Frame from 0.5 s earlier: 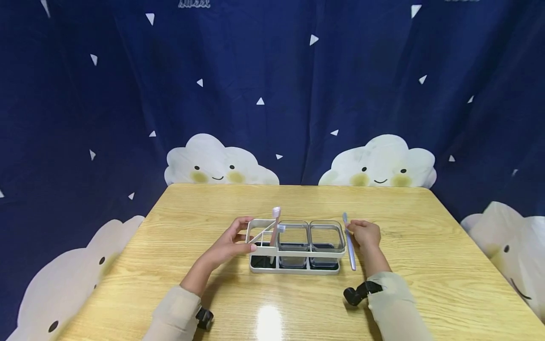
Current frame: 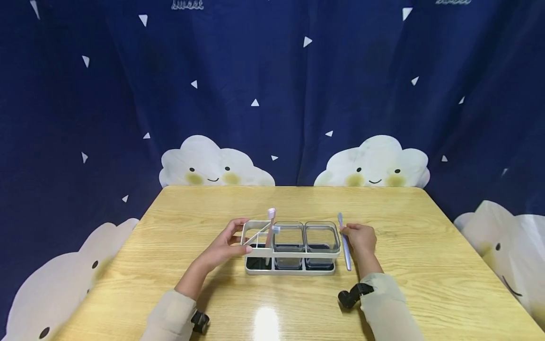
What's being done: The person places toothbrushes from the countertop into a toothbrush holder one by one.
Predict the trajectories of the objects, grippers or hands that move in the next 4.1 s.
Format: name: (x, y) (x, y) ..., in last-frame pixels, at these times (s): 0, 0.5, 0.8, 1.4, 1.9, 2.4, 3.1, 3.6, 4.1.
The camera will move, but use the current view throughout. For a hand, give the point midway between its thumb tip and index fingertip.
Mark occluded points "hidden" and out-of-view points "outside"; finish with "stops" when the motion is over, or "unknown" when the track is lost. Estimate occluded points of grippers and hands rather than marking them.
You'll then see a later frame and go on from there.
light blue-purple toothbrush: (345, 242) (344, 242) (345, 241) (352, 237) (354, 234) (353, 226) (355, 215) (355, 210) (342, 209)
right hand: (345, 227) (344, 231) (346, 231) (351, 223) (351, 219) (354, 214) (356, 207) (356, 202) (345, 201)

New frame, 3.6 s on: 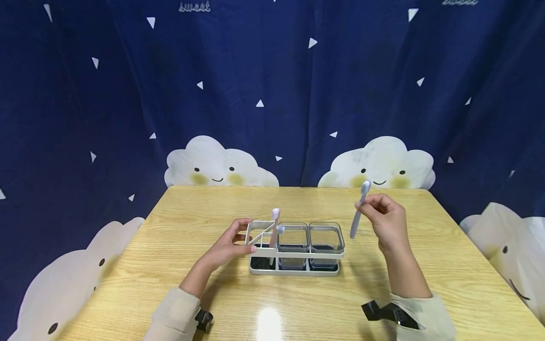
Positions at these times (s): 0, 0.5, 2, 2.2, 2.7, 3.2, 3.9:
light blue-purple toothbrush: (359, 210) (346, 209) (282, 210) (278, 209) (277, 211) (279, 221) (274, 233)
right hand: (361, 203) (350, 201) (285, 201) (283, 200) (281, 202) (283, 213) (278, 229)

